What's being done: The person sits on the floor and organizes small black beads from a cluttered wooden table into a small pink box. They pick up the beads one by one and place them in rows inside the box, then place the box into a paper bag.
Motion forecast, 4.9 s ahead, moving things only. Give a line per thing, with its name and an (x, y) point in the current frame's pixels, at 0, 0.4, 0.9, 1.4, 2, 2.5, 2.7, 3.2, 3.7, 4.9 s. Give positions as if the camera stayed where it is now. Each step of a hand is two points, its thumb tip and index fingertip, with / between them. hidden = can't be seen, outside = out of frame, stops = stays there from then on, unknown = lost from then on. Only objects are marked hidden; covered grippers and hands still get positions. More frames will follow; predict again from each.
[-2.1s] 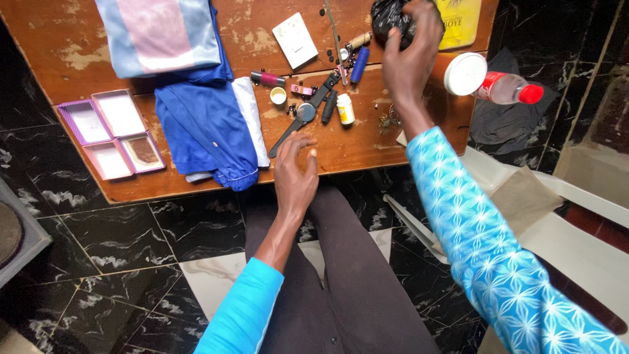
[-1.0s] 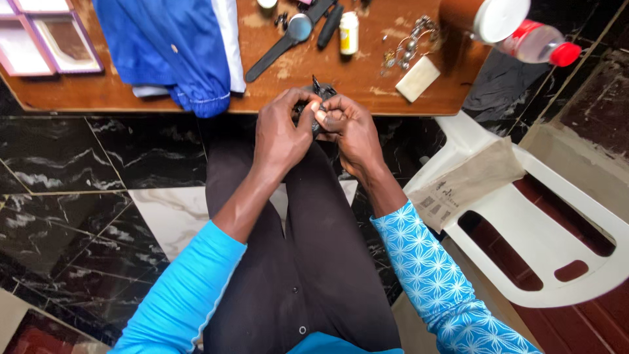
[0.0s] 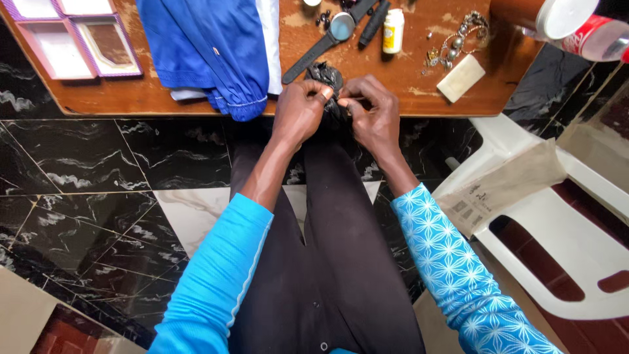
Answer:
black plastic bag: (328, 90) (326, 95) (326, 96) (320, 88) (331, 92) (338, 96) (337, 104) (345, 102) (337, 90) (358, 77)
left hand: (329, 92)/(325, 96) (312, 89)/(310, 90) (313, 95)/(312, 97) (333, 105)/(326, 103) (332, 119)/(329, 102) (324, 112)/(320, 103) (335, 118)/(323, 113) (327, 121)/(327, 111) (335, 111)/(330, 101) (314, 106)/(319, 105)
right hand: (342, 101)/(347, 97) (342, 108)/(342, 99) (373, 101)/(367, 88) (340, 117)/(344, 106) (351, 116)/(358, 107) (375, 107)/(385, 101) (361, 123)/(365, 112) (392, 113)/(405, 100) (365, 101)/(359, 92) (384, 127)/(392, 105)

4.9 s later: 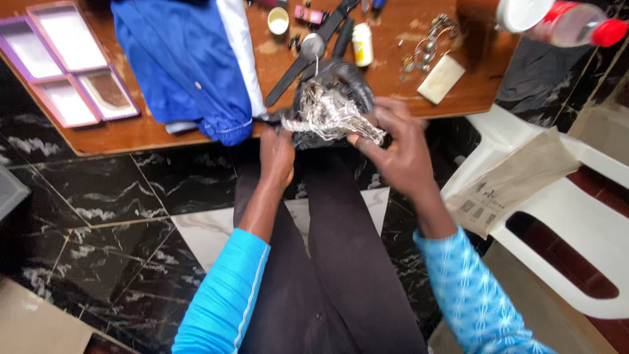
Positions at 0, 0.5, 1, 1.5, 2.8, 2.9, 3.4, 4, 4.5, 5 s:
black plastic bag: (329, 93) (310, 95) (333, 78) (304, 55) outside outside outside outside outside outside
bundle of shredded white strips: (329, 114) (522, 33) outside outside outside outside outside outside outside outside
left hand: (292, 125)/(297, 124) (281, 120)/(281, 110) (283, 122)/(283, 117) (281, 116)/(270, 84) outside outside outside outside outside (307, 78)/(308, 64)
right hand: (351, 139)/(356, 117) (586, 70)/(571, 30) outside outside (367, 2)/outside outside outside outside outside (326, 102)/(319, 85)

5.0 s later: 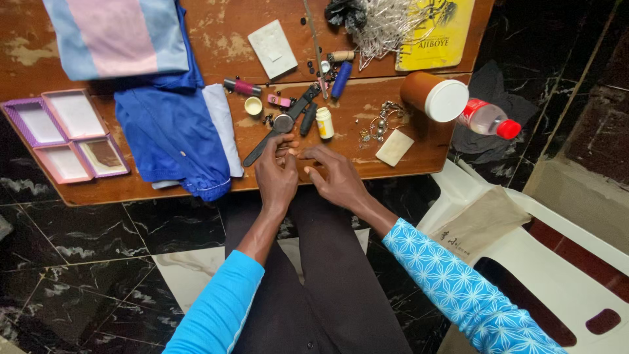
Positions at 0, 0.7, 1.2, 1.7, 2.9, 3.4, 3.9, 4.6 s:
left hand: (291, 150)/(291, 138) (288, 191)/(292, 167) (263, 212)/(274, 167) (268, 221)/(280, 166) (272, 220)/(281, 164) (278, 204)/(277, 162) stops
right hand: (308, 171)/(302, 156) (300, 181)/(305, 147) (303, 205)/(299, 147) (309, 205)/(298, 148) (310, 195)/(299, 147) (293, 184)/(297, 144) (293, 185)/(298, 142) (292, 189)/(296, 144)

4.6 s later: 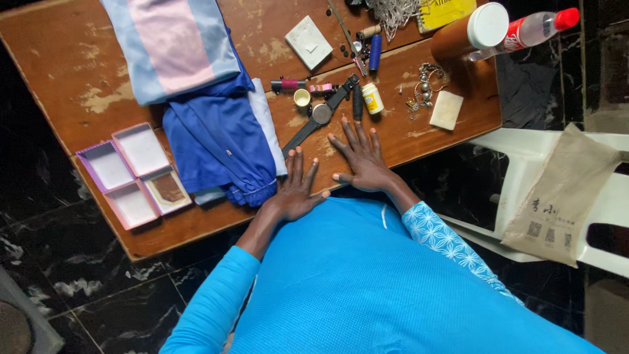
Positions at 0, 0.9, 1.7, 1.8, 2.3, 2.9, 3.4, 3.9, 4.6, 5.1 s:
small pink box: (132, 206) (132, 206) (132, 206) (132, 206) (132, 206) (84, 101) (100, 123) (309, 138) (308, 139) (283, 141)
cream bottle cap: (302, 97) (302, 97) (302, 97) (302, 97) (302, 97) (302, 97) (302, 97) (302, 97) (302, 97) (267, 77)
left hand: (328, 195)/(314, 158) (339, 183)/(322, 156) (221, 114)/(250, 94) (211, 110)/(231, 90) (204, 111)/(190, 95) (128, 126)/(106, 114) (146, 147)/(135, 142) (293, 155)/(299, 148) (299, 157)/(304, 131) (282, 146)/(279, 124)
right hand: (334, 180)/(331, 136) (337, 187)/(333, 135) (241, 161)/(222, 111) (236, 164)/(215, 114) (234, 117)/(225, 113) (231, 109)/(225, 104) (244, 102)/(237, 93) (330, 131)/(329, 120) (321, 97)/(321, 89) (269, 85)/(272, 69)

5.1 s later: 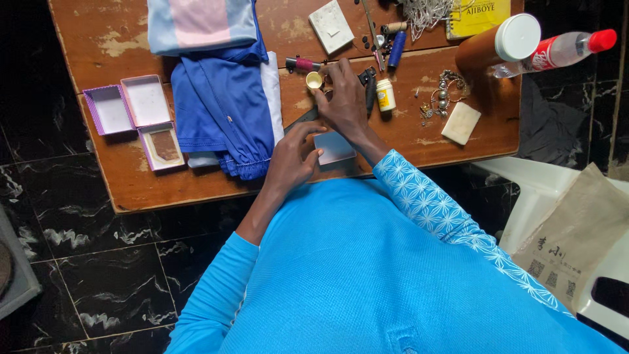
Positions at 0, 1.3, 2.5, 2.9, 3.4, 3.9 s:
small pink box: (334, 148) (359, 143) stops
cream bottle cap: (314, 81) (411, 89) (454, 65) stops
black wristwatch: (340, 82) (340, 82) (340, 82) (340, 82) (370, 96) (370, 101)
small pink ribbon bundle: (347, 61) (347, 61) (347, 61) (363, 72) (380, 53) (380, 53)
black thread spool: (371, 95) (371, 95) (371, 95) (371, 95) (387, 98) (401, 101)
left hand: (323, 153)/(324, 130) (334, 142)/(332, 123) (302, 128)/(293, 120) (302, 126)/(293, 121) (345, 125)/(337, 111) (349, 128)/(342, 115)
right hand: (316, 89)/(323, 72) (407, 92)/(415, 85) (304, 120)/(307, 111) (329, 95)/(333, 89) (387, 80)/(389, 76) (408, 77)/(407, 70)

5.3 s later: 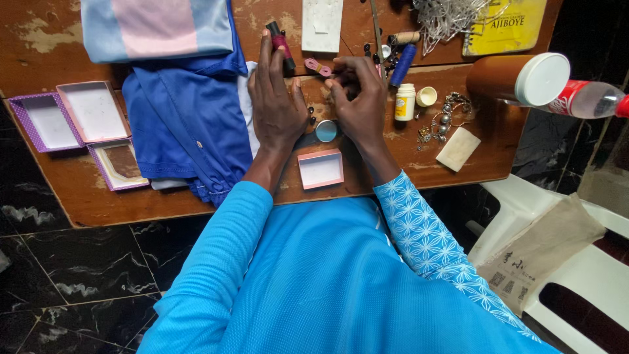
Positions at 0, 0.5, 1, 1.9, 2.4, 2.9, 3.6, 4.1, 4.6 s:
magenta thread spool: (281, 46) (296, 61) (296, 61) (296, 61) (296, 62) (282, 51) stops
small pink ribbon bundle: (318, 67) (341, 53) (336, 50) (322, 41) stops
pink clip: (356, 107) (356, 107) (356, 107) (356, 107) (356, 107) (356, 107) (374, 83) (369, 77) (371, 77)
left hand: (296, 82)/(277, 45) (285, 95)/(281, 46) (279, 95)/(274, 51) (284, 96)/(293, 72) (280, 99)/(290, 67) (285, 92)/(286, 68) (288, 92)/(290, 72) (293, 89)/(296, 74) (294, 90)/(299, 76)
right hand: (330, 81)/(335, 65) (344, 61)/(347, 54) (337, 59)/(340, 53) (356, 68)/(357, 57) (318, 68)/(310, 51) (301, 87)/(303, 78) (375, 90)/(379, 80) (380, 92)/(383, 88) (404, 76)/(414, 52)

